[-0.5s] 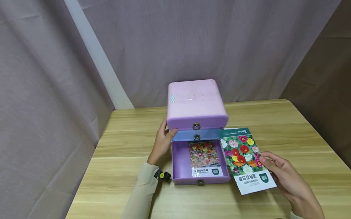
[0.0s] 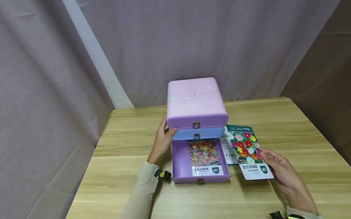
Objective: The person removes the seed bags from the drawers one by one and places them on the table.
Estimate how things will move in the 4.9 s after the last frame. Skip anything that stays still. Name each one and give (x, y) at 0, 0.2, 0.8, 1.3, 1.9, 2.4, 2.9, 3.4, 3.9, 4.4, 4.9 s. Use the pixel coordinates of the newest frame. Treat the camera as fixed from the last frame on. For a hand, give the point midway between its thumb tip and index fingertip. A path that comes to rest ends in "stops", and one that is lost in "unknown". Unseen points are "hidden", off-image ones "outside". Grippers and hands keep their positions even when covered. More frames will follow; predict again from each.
seed bag with large red and white flowers: (248, 151) (248, 150) (239, 145) stops
right hand: (264, 151) (263, 150) (255, 144) (253, 143) (256, 142) (255, 141) (249, 143) (234, 148) (219, 157) (214, 163) (210, 160)

